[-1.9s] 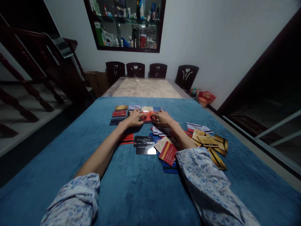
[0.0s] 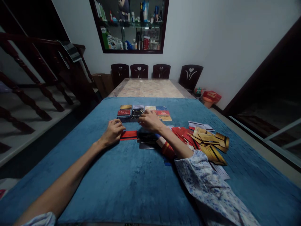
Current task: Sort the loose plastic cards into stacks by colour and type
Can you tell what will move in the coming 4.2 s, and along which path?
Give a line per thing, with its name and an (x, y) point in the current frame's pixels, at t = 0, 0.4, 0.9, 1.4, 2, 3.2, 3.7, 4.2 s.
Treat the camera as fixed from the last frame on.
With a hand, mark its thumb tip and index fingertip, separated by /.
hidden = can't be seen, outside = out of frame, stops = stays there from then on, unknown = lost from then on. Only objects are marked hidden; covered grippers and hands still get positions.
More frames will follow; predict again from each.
left hand: (123, 130)/(127, 131) (121, 135)/(124, 135) (122, 141)/(125, 137) (119, 136)/(123, 138) (119, 135)/(126, 129) (122, 139)/(126, 130) stops
right hand: (140, 123)/(139, 124) (135, 134)/(133, 129) (132, 141)/(134, 136) (132, 133)/(133, 135) (134, 133)/(128, 128) (132, 138)/(132, 131) stops

